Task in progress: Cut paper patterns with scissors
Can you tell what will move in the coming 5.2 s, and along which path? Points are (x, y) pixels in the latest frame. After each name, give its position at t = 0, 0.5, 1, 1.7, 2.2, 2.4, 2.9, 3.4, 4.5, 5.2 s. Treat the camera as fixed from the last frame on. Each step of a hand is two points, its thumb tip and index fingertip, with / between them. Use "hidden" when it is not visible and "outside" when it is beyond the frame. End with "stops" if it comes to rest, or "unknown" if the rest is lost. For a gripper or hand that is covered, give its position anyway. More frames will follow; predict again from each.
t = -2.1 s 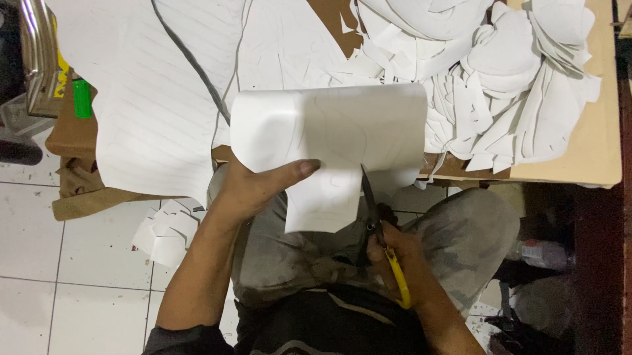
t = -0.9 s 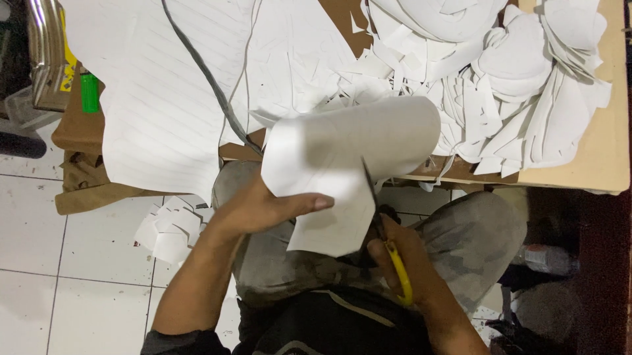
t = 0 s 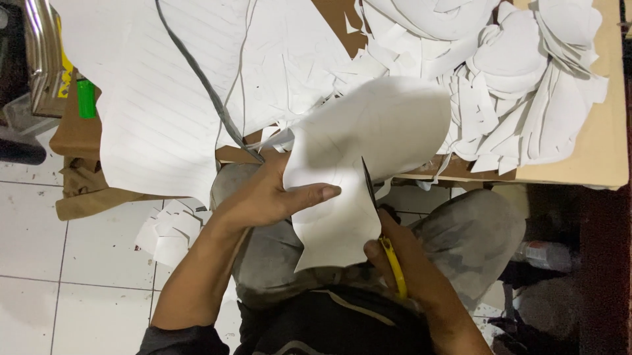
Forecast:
yellow-handled scissors: (382, 232) (376, 244) (384, 236) (390, 227) (393, 244) (393, 244) (393, 249) (392, 249) (430, 203) (377, 246)
white paper pattern piece: (346, 166) (343, 157) (346, 161) (349, 167) (352, 175) (353, 172) (352, 172) (353, 170) (357, 184) (313, 158)
left hand: (333, 191)/(343, 160) (318, 168)/(332, 128) (352, 196)/(359, 168) (364, 182)/(366, 143) (373, 181)/(372, 153) (374, 181)/(373, 155) (376, 182)/(376, 159) (382, 182)/(381, 159) (312, 198)/(338, 166) (322, 185)/(328, 152)
right hand: (360, 239)/(348, 223) (360, 247)/(351, 240) (368, 239)/(346, 224) (375, 235)/(355, 209) (374, 232)/(354, 208) (373, 232)/(351, 209) (373, 231)/(350, 207) (376, 229)/(353, 216) (370, 216)/(372, 188) (366, 262)/(354, 245)

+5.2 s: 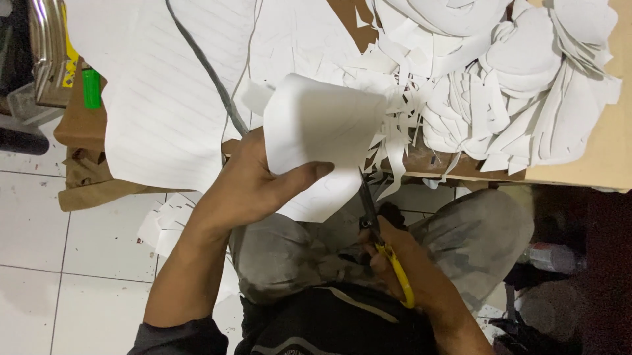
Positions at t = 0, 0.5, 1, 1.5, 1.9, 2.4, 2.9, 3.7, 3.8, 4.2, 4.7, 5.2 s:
yellow-handled scissors: (379, 237) (383, 235) (380, 233) (382, 234) (382, 232) (391, 223) (398, 223) (407, 246) (411, 254) (409, 293) (401, 283) (387, 180)
white paper pattern piece: (318, 143) (326, 150) (325, 150) (322, 151) (319, 153) (337, 167) (338, 171) (352, 194) (354, 196) (367, 196) (356, 195) (362, 200)
left hand: (326, 171)/(333, 138) (331, 174)/(336, 141) (330, 170)/(336, 140) (330, 173)/(336, 134) (333, 175)/(335, 141) (351, 184)/(353, 134) (331, 184)/(336, 141) (349, 176)/(353, 152) (349, 178)/(355, 146) (354, 187)/(359, 161) (332, 174)/(333, 137) (348, 187)/(352, 153)
right hand: (368, 252)/(355, 235) (369, 243)/(368, 253) (367, 236)/(358, 234) (368, 244)/(370, 254) (370, 246)/(365, 250) (377, 237)/(367, 195) (383, 236)/(358, 208) (388, 247)/(370, 242) (388, 245)/(371, 244) (386, 240)/(373, 239) (391, 215)/(386, 217) (378, 222)/(376, 223)

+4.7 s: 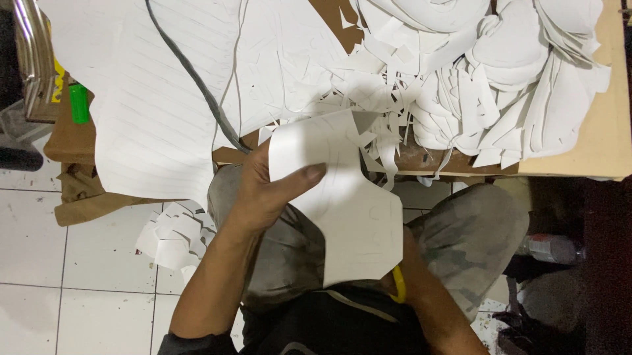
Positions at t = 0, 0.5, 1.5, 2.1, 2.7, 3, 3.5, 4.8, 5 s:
yellow-handled scissors: (398, 280) (377, 178) (381, 240) (384, 231) (390, 245) (389, 246) (383, 243) (383, 242) (380, 238)
white paper pattern piece: (343, 195) (348, 201) (312, 170) (326, 177) (336, 197) (332, 183) (333, 183) (316, 170) (313, 160)
left hand: (318, 176)/(317, 139) (333, 188)/(336, 154) (306, 195)/(327, 164) (333, 188)/(348, 159) (342, 192)/(345, 166) (348, 189)/(352, 179) (349, 187)/(352, 179) (312, 182)/(326, 173) (325, 186)/(329, 141)
right hand: (385, 213)/(381, 215) (370, 220)/(369, 222) (370, 255)/(382, 259) (380, 251)/(370, 234) (368, 244)/(347, 246) (361, 230)/(353, 223) (356, 228)/(348, 218) (366, 252)/(376, 260) (362, 255)/(373, 264)

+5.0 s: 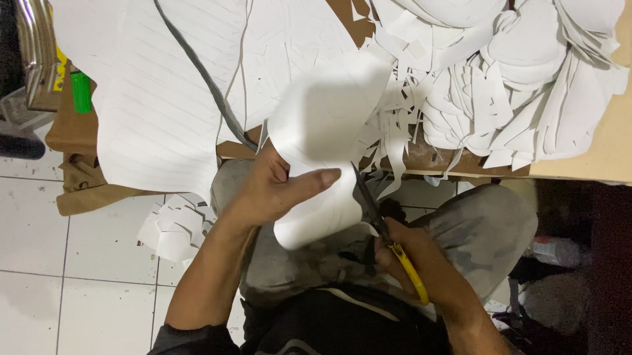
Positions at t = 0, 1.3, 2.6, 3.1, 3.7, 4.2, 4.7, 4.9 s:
yellow-handled scissors: (387, 235) (396, 228) (388, 244) (387, 216) (388, 214) (397, 204) (441, 187) (415, 205)
white paper pattern piece: (324, 153) (340, 165) (341, 162) (312, 131) (327, 150) (345, 162) (367, 198) (355, 178)
left hand: (336, 180)/(340, 134) (355, 174)/(351, 128) (365, 175)/(362, 139) (325, 168)/(332, 134) (335, 175)/(345, 144) (346, 183)/(365, 162) (360, 228)/(378, 201) (359, 194)/(366, 183)
right hand: (369, 251)/(379, 260) (384, 240)/(366, 240) (353, 225)/(349, 216) (384, 230)/(375, 218) (380, 227)/(367, 212) (378, 219)/(364, 210) (382, 206)/(384, 187) (371, 215)/(377, 222)

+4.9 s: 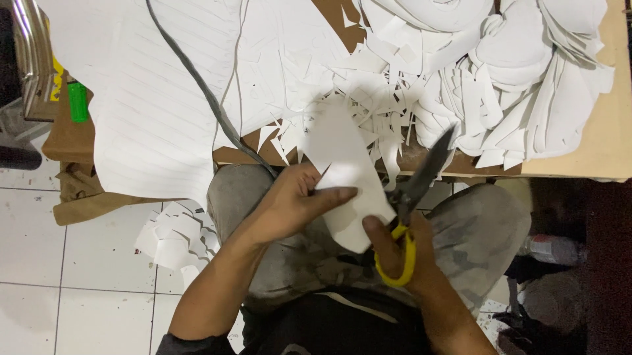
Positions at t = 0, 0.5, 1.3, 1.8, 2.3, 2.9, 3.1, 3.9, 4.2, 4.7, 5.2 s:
yellow-handled scissors: (408, 207) (369, 236) (370, 232) (370, 237) (385, 231) (413, 210) (398, 213) (380, 225) (382, 221) (382, 215) (380, 216)
white paper pattern piece: (348, 182) (310, 148) (329, 172) (312, 202) (304, 222) hidden hidden hidden hidden hidden hidden
white paper sheet with traced pattern: hidden hidden hidden hidden hidden (274, 36) (272, 96) (317, 122) (331, 121) (334, 124) (334, 129)
left hand: (352, 198)/(358, 186) (315, 172)/(326, 145) (336, 191)/(337, 136) (325, 207)/(306, 187) (323, 207)/(328, 195) (140, 44)/outside (266, 144)/(241, 123) (321, 155)/(326, 135) (332, 141)/(323, 103) (339, 152)/(321, 105) (337, 154)/(320, 108)
right hand: (364, 218)/(371, 225) (360, 254)/(354, 234) (361, 227)/(357, 240) (358, 257)/(368, 252) (382, 238)/(379, 257) (401, 221)/(385, 223) (382, 220)/(379, 224) (372, 238)/(360, 238) (376, 239)/(358, 230) (368, 229)/(356, 215) (367, 224)/(365, 232)

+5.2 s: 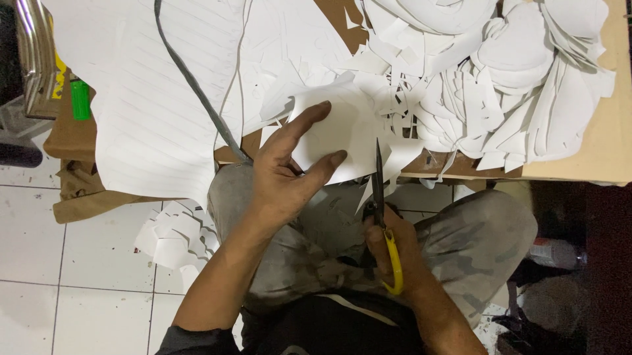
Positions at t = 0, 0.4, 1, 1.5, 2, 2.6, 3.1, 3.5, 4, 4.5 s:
yellow-handled scissors: (382, 217) (386, 211) (377, 228) (375, 228) (371, 230) (382, 234) (377, 228) (381, 228) (380, 237) (383, 231)
white paper sheet with traced pattern: (338, 130) (343, 136) (323, 145) (335, 157) (334, 170) (349, 176) (356, 151) (361, 155) (351, 139) (345, 131)
left hand: (340, 155)/(324, 108) (350, 173)/(339, 126) (326, 161)/(326, 132) (336, 178)/(339, 126) (326, 174)/(330, 137) (342, 182)/(343, 132) (341, 180)/(352, 129) (353, 184)/(354, 128) (347, 171)/(345, 120) (356, 180)/(355, 127)
right hand: (369, 225)/(367, 233) (368, 224)/(362, 211) (364, 239)/(359, 239) (364, 239)/(347, 228) (356, 243)/(349, 230) (355, 244)/(352, 244) (360, 244)/(351, 209) (361, 241)/(346, 224) (365, 242)/(356, 214) (362, 233)/(345, 229)

